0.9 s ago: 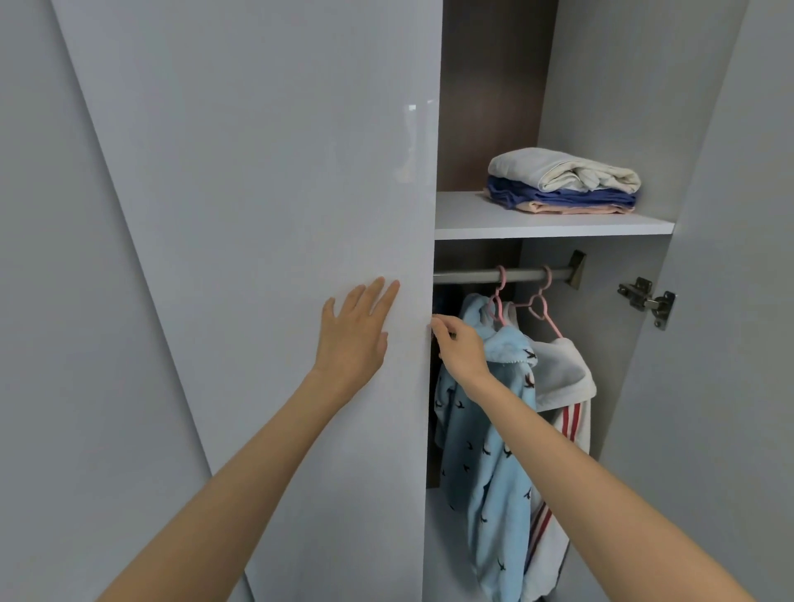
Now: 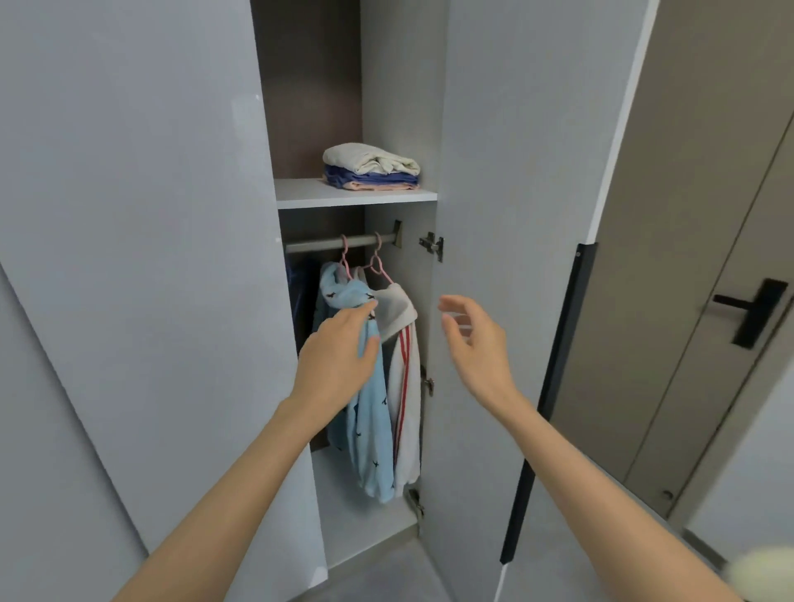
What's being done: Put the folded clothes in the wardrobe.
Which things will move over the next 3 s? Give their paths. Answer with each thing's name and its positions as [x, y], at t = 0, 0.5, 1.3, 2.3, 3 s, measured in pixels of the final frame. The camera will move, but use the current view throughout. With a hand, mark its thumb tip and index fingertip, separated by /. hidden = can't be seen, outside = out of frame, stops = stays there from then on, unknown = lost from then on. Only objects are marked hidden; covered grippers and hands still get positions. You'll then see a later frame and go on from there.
white wardrobe door with long black handle: [515, 273] [515, 273] [449, 301] [393, 262] [396, 257]
left hand: [378, 330]/[372, 292] [526, 319]/[519, 282] [530, 356]/[504, 301] [320, 320]/[272, 285] [297, 306]/[262, 267]
right hand: [446, 315]/[437, 299] [582, 308]/[604, 276] [519, 306]/[526, 299] [304, 281]/[311, 280] [285, 265]/[294, 268]

